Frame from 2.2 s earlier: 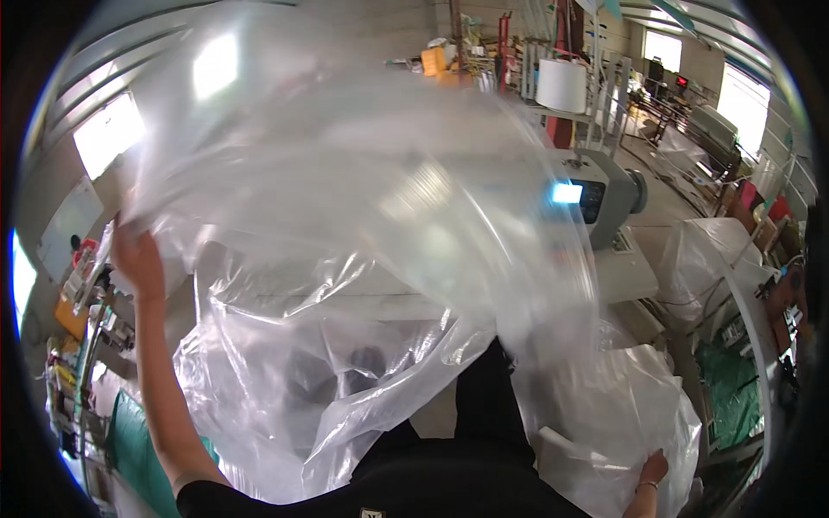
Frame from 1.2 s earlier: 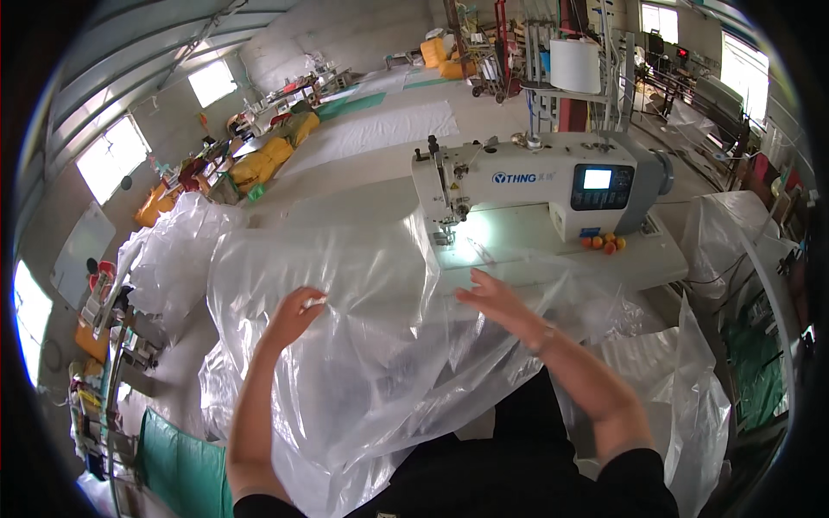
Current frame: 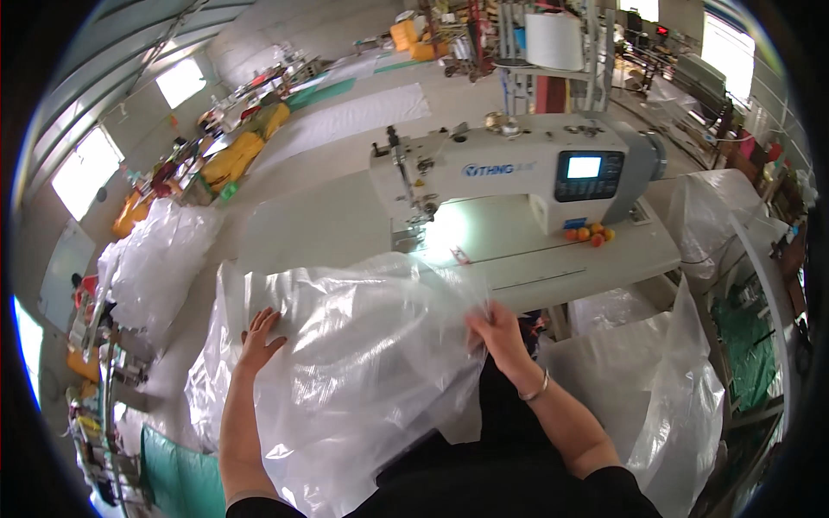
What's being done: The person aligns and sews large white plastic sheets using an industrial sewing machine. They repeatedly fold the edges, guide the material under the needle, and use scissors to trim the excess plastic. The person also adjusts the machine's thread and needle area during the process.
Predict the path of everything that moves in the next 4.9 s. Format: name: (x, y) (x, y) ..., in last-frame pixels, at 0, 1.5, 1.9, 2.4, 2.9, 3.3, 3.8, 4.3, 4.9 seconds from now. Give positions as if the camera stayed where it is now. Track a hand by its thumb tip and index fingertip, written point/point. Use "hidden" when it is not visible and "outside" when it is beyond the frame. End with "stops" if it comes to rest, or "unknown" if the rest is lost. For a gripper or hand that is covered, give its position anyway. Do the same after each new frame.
large translucent plastic sheet: (356, 369) (345, 367) (334, 374) (342, 374) (335, 359) (357, 365) (352, 363) (349, 369) (332, 356)
left hand: (284, 341)/(278, 316) (428, 267)/(427, 258) (427, 268)/(423, 258) (423, 254)/(416, 263) (402, 234)/(394, 240) (432, 259)/(425, 266) (430, 257)/(425, 269) (429, 257)/(419, 261) (439, 286)/(434, 269)
right hand: (469, 319)/(469, 317) (438, 272)/(440, 279) (433, 275)/(442, 280) (433, 300)/(431, 263) (418, 366)/(415, 337) (462, 346)/(461, 333) (438, 266)/(440, 264) (437, 290)/(437, 279) (451, 269)/(442, 262)

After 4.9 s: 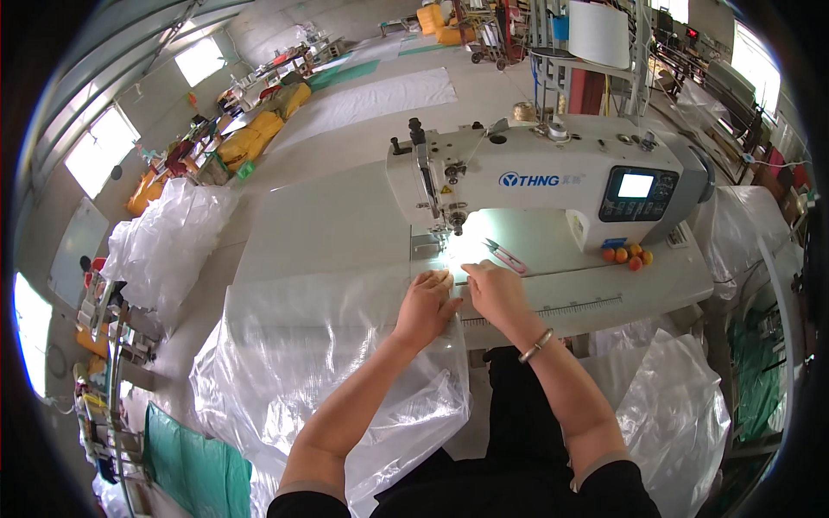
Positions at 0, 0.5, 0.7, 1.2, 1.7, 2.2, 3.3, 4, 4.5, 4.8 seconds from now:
large translucent plastic sheet: (337, 369) (332, 362) (331, 361) (327, 349) (325, 347) (324, 343) (330, 374) (318, 407) stops
left hand: (457, 299)/(453, 279) (459, 301)/(453, 276) (454, 299)/(448, 274) (449, 290)/(446, 265) (449, 283)/(444, 262) (447, 281)/(444, 264) (387, 449)/(381, 431) (387, 467)/(388, 464) (406, 474)/(405, 472) (415, 479)/(412, 477)
right hand: (472, 282)/(463, 273) (466, 273)/(456, 267) (464, 270)/(452, 263) (462, 262)/(450, 256) (468, 226)/(466, 230) (467, 219)/(467, 227) (423, 430)/(430, 424) (414, 461)/(414, 458) (389, 509)/(398, 501) (436, 416)/(430, 419)

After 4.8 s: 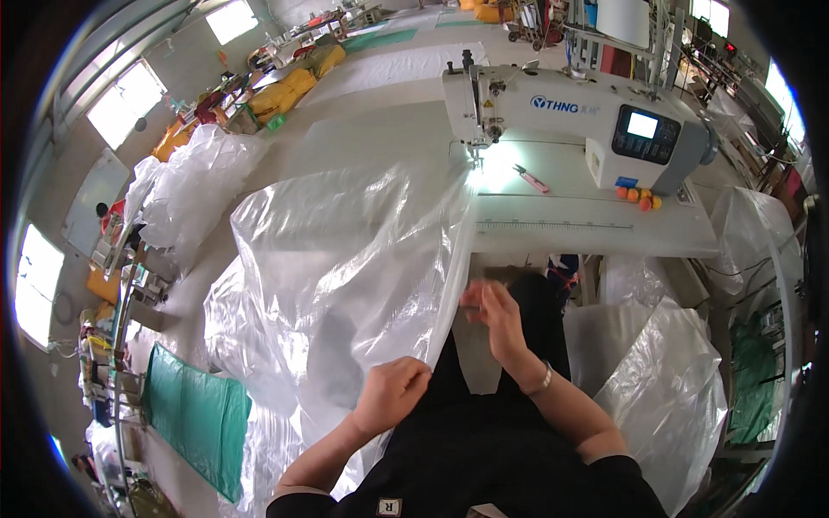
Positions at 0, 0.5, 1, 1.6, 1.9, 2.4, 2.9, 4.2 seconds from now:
large translucent plastic sheet: (343, 291) (350, 282) (349, 265) (350, 237) (356, 236) (359, 232) (356, 214) (371, 249)
left hand: (431, 379)/(428, 376) (464, 391)/(455, 390) (453, 351)/(445, 352) (458, 270)/(455, 269) (484, 259)/(486, 253) (475, 242)/(483, 227) (466, 190)/(468, 180) (462, 300)/(452, 284)
right hand: (457, 316)/(450, 323) (482, 226)/(492, 229) (478, 231)/(484, 227) (475, 208)/(480, 208) (477, 205)/(482, 205) (479, 260)/(483, 251) (473, 219)/(476, 220) (488, 359)/(485, 365)

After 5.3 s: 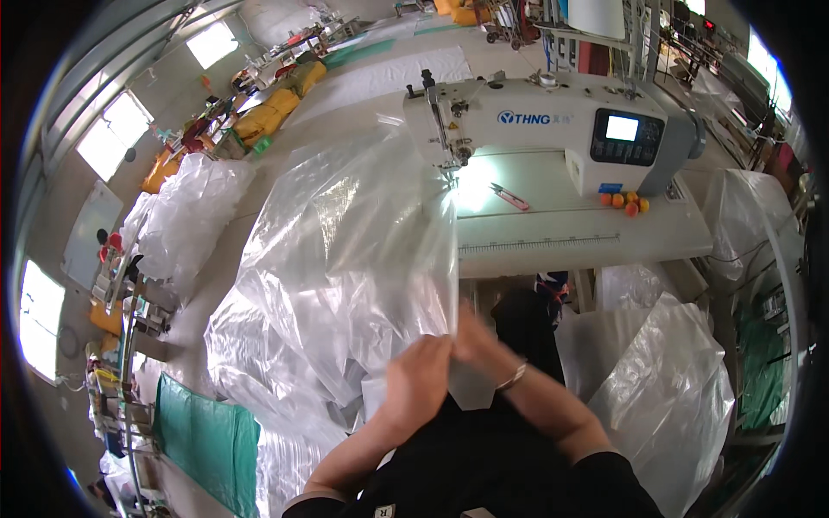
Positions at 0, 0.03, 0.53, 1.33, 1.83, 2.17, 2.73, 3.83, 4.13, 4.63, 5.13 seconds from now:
large translucent plastic sheet: (343, 278) (343, 275) (332, 272) (333, 254) (337, 252) (334, 259) (337, 255) (336, 239) (333, 237) (329, 242) (323, 248)
left hand: (444, 351)/(448, 343) (451, 352)/(457, 343) (458, 369)/(460, 364) (444, 307)/(445, 302) (455, 257)/(455, 256) (462, 257)/(462, 258) (449, 258)/(457, 249) (431, 200)/(437, 193) (438, 211)/(442, 201) (448, 217)/(450, 205) (435, 221)/(440, 208)
right hand: (448, 313)/(439, 303) (429, 327)/(423, 312) (456, 233)/(462, 231) (454, 228)/(455, 223) (448, 210)/(456, 212) (455, 211)/(460, 211) (465, 268)/(466, 265) (452, 222)/(454, 216) (449, 217)/(453, 215) (538, 163)/(540, 158) (691, 135)/(691, 136)

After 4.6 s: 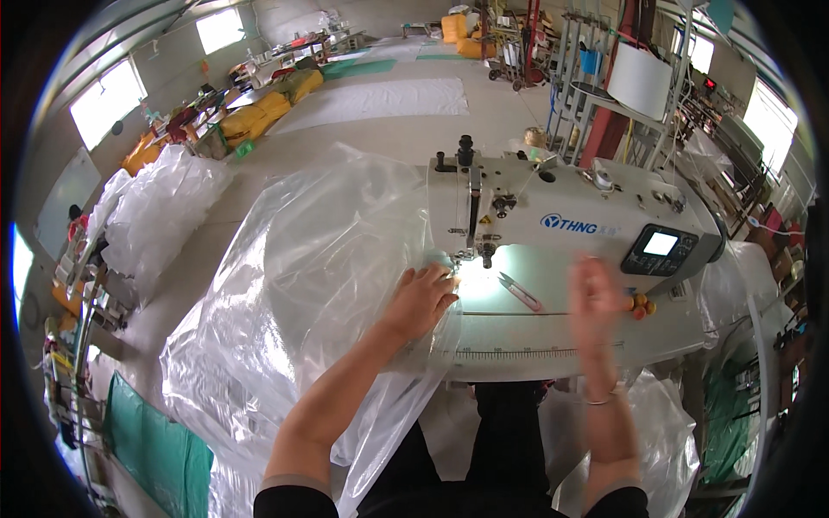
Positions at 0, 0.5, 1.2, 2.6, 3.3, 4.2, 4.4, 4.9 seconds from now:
large translucent plastic sheet: (311, 304) (303, 313) (321, 316) (318, 318) (315, 343) (330, 322) (329, 321) (313, 330)
left hand: (453, 298)/(456, 283) (438, 301)/(445, 285) (441, 371)/(452, 350) (426, 382)/(431, 354) (420, 352)/(428, 322) (454, 308)/(440, 262) (454, 302)/(431, 258) (454, 276)/(436, 253)
right hand: (575, 269)/(577, 262) (706, 230)/(705, 229) (491, 366)/(490, 338) (439, 416)/(432, 392) (435, 380)/(429, 357) (455, 362)/(455, 336) (456, 364)/(455, 338) (480, 373)/(478, 348)

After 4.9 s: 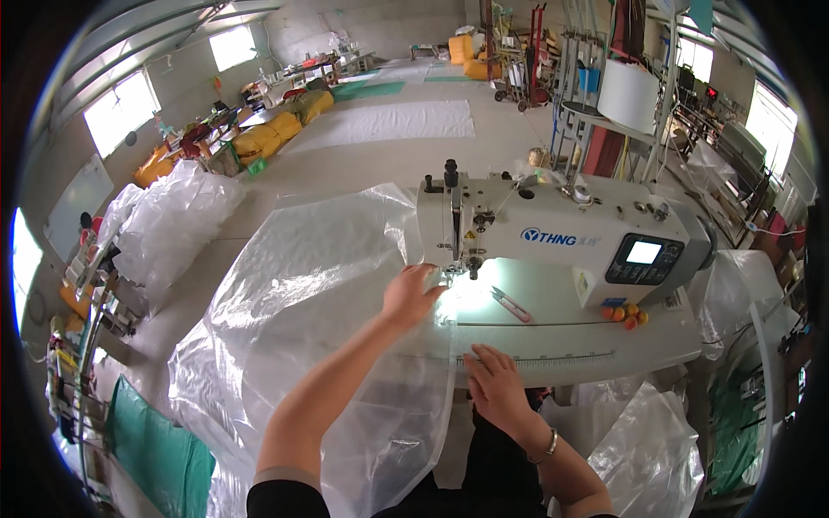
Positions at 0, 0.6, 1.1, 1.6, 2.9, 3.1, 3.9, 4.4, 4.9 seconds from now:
large translucent plastic sheet: (317, 337) (308, 352) stops
left hand: (450, 290)/(433, 269) (437, 253)/(441, 258) (429, 348)/(425, 355) (459, 263)/(461, 267) (465, 273)/(469, 282) (459, 271)/(463, 280) (478, 300)/(476, 300) (458, 326)/(465, 320) (447, 320)/(444, 318)
right hand: (473, 381)/(470, 357) (493, 390)/(492, 369) (443, 283)/(433, 291) (441, 353)/(446, 352) (490, 260)/(477, 254) (488, 260)/(473, 253) (469, 294)/(474, 288) (469, 344)/(469, 349) (527, 307)/(533, 306)

